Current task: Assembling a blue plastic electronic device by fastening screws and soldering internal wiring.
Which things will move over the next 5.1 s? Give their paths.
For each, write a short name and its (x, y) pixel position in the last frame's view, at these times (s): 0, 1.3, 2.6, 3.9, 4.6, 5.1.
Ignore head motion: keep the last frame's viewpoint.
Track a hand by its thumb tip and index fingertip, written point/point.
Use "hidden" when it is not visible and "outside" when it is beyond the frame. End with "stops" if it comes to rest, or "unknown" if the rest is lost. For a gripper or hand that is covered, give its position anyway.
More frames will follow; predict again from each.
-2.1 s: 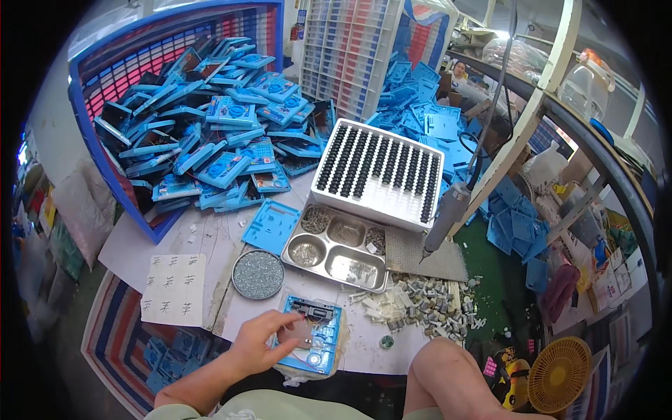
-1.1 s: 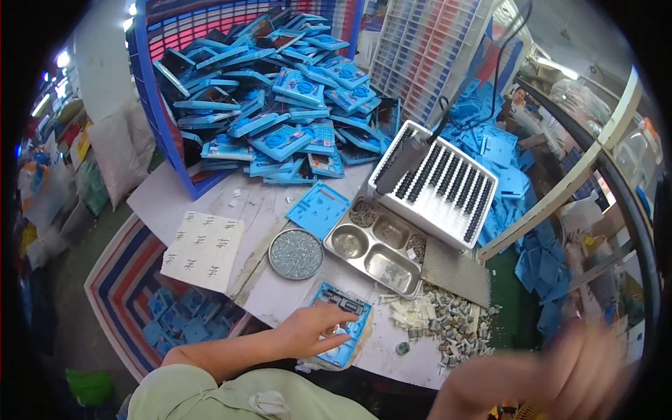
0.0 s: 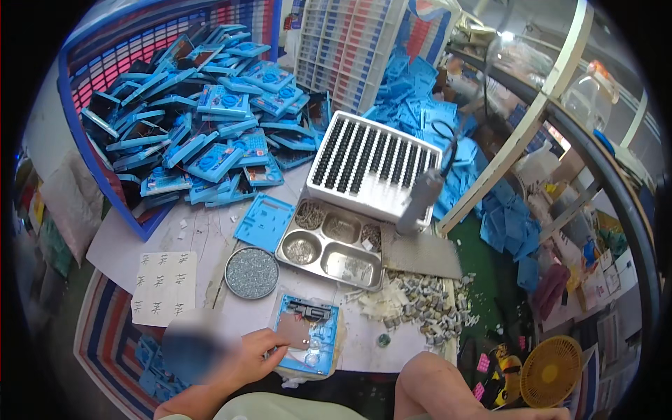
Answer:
left hand: (280, 351)/(284, 345) (299, 359)/(301, 351) (266, 380)/(266, 372) (266, 371)/(271, 362) (266, 372)/(271, 363) (290, 305)/(294, 298)

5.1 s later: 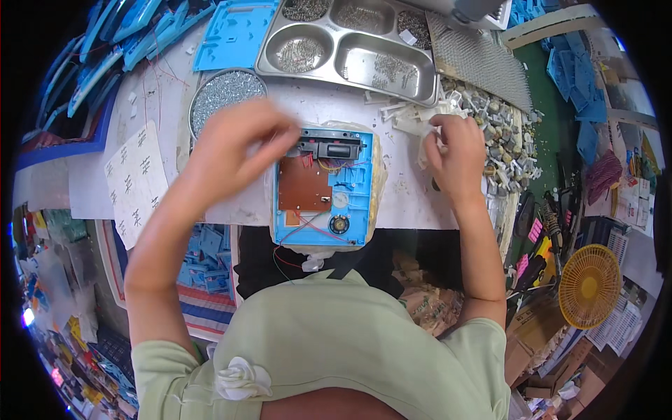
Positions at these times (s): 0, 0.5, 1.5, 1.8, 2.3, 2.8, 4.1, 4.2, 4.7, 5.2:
white plastic slider piece: hidden (444, 169) (400, 240) (415, 237) (418, 235) (391, 219) (341, 199) (347, 200) stops
small brass-colored motor with white fitting: hidden hidden hidden hidden hidden hidden hidden hidden (498, 180) (454, 171)
left hand: (293, 147)/(297, 134) (346, 65)/(353, 62) (335, 218)/(340, 208) (343, 197)/(347, 192) (351, 205)/(347, 199) (333, 195)/(332, 187) (329, 191)/(324, 187) (326, 192)/(321, 186) outside/(430, 418) (448, 186)/(430, 183)
right hand: (432, 137)/(433, 125) (446, 178)/(453, 164) (398, 250)/(404, 228) (414, 248)/(418, 226) (416, 246)/(421, 226) (394, 227)/(401, 211) (357, 213)/(351, 198) (359, 226)/(352, 206) (497, 184)/(498, 173) (453, 182)/(459, 167)

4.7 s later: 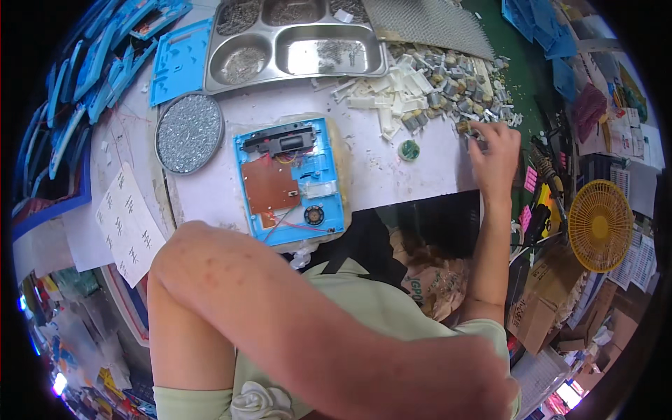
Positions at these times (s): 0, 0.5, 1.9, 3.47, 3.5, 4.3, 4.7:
small brass-colored motor with white fitting: (476, 134) (420, 134) (445, 155) (413, 147) (413, 149) (377, 197) (368, 204)
left hand: (439, 413)/(441, 402) (408, 148)/(390, 150) (388, 40)/(380, 38) (305, 203)/(307, 193) (306, 208)/(307, 199) (359, 214)/(353, 193) (348, 213)/(345, 196)
right hand: (475, 139)/(473, 127) (422, 145)/(423, 127) (446, 168)/(446, 142) (416, 157)/(407, 138) (416, 156)/(405, 137) (382, 212)/(368, 175) (363, 215)/(363, 181)

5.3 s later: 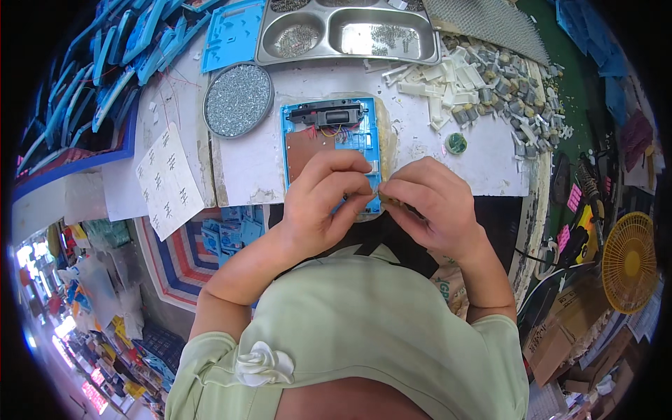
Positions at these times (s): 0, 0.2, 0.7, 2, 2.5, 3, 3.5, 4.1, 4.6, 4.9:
small brass-colored motor with white fitting: (388, 197) (395, 196) (390, 148) hidden hidden hidden hidden hidden (380, 137) (378, 140)
left hand: (368, 193)/(366, 184) (355, 192)/(351, 178) (335, 148)/(342, 135) (319, 186)/(324, 169) (323, 186)/(324, 174) (318, 182)/(319, 165) (324, 194)/(331, 183) (299, 170)/(296, 162) (330, 152)/(331, 145) (269, 138)/(264, 129)
right hand: (387, 204)/(384, 186) (401, 199)/(396, 180) (399, 158)/(395, 139) (369, 153)/(358, 139) (342, 154)/(326, 140) (357, 138)/(344, 129) (337, 139)/(326, 133) (332, 139)/(322, 133) (345, 132)/(342, 123) (352, 137)/(353, 131)

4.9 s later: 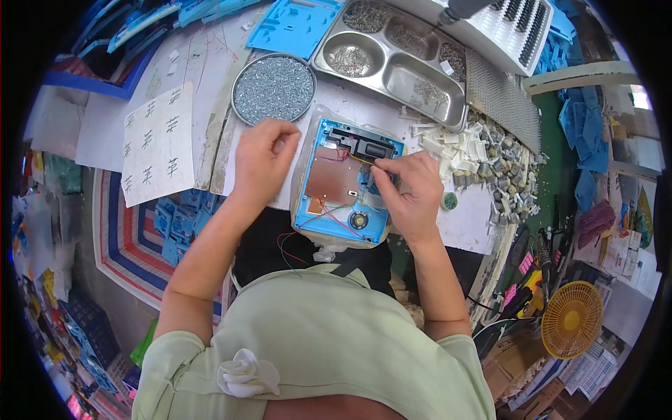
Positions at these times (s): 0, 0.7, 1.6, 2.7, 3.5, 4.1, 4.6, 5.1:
small brass-colored motor with white fitting: (398, 182) hidden (383, 179) stops
black soldering iron: hidden hidden hidden (527, 277) (514, 241) (444, 238) (389, 181) (388, 166)
left hand: (294, 142)/(295, 131) (350, 174)/(357, 169) (333, 165)/(334, 165) (340, 180)/(342, 175) (350, 175)/(351, 168) (369, 179)/(372, 172) (352, 176)/(354, 168) (358, 178)/(359, 170)
right hand: (376, 172)/(381, 167) (367, 180)/(374, 173) (463, 231)/(464, 229) (528, 283)/(531, 282) (506, 236)/(520, 233) (432, 244)/(449, 229) (372, 184)/(391, 153) (375, 176)/(392, 149)

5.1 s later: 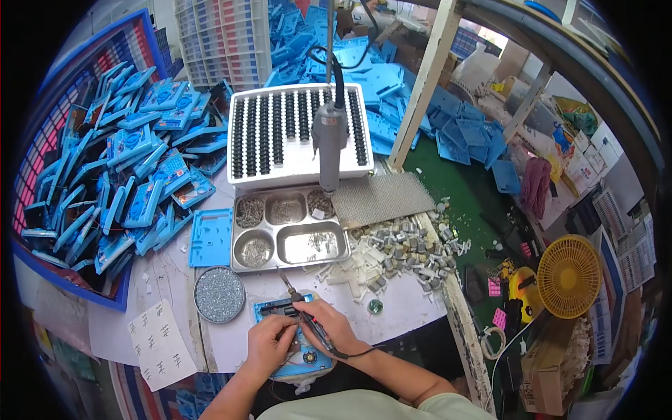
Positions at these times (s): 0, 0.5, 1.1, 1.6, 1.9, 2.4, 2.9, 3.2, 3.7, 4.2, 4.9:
black soldering iron: (306, 313) (322, 326) (396, 305) (362, 306) (396, 307) (600, 281) (491, 276) (480, 283) (439, 289) (379, 335) (360, 320)
right hand: (304, 323)/(298, 302) (312, 326)/(310, 305) (379, 311)/(391, 297) (356, 319)/(355, 302) (390, 307)/(387, 293) (577, 366)/(606, 323) (472, 357)/(497, 312) (457, 353)/(480, 314) (484, 313)/(451, 274) (375, 341)/(380, 328) (347, 331)/(348, 312)

